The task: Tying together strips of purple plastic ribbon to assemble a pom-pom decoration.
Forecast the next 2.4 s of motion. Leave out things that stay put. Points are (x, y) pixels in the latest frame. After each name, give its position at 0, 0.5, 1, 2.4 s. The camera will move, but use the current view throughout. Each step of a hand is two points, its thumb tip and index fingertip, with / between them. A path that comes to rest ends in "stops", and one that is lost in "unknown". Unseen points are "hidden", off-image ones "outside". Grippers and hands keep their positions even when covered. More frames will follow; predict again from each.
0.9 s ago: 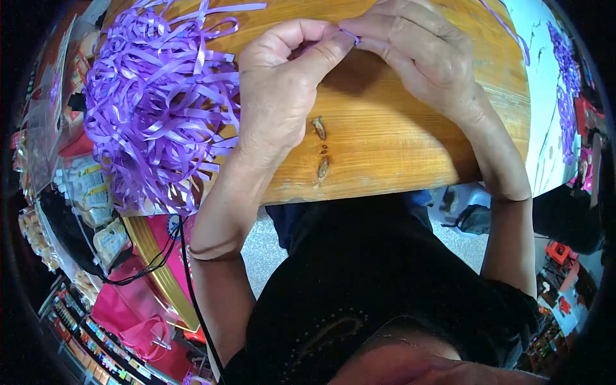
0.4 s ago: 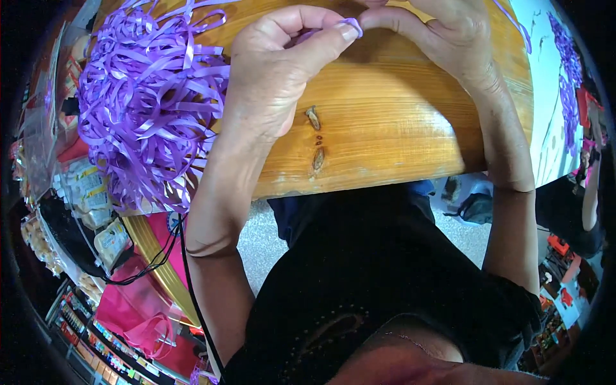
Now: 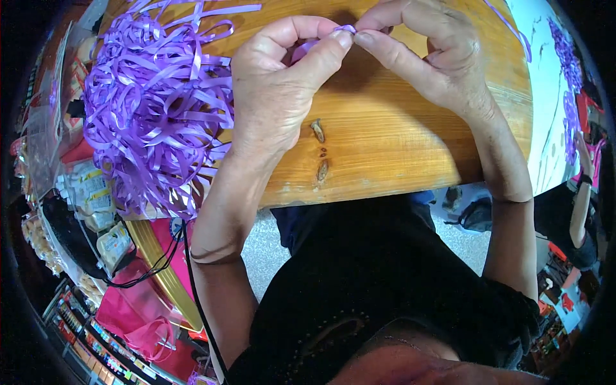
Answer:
left hand: (347, 40)/(341, 31) (337, 41)/(339, 23) (328, 35)/(333, 22) (347, 43)/(348, 30)
right hand: (373, 39)/(374, 31) (374, 29)/(367, 35) (374, 40)/(374, 15) (396, 56)/(402, 58)

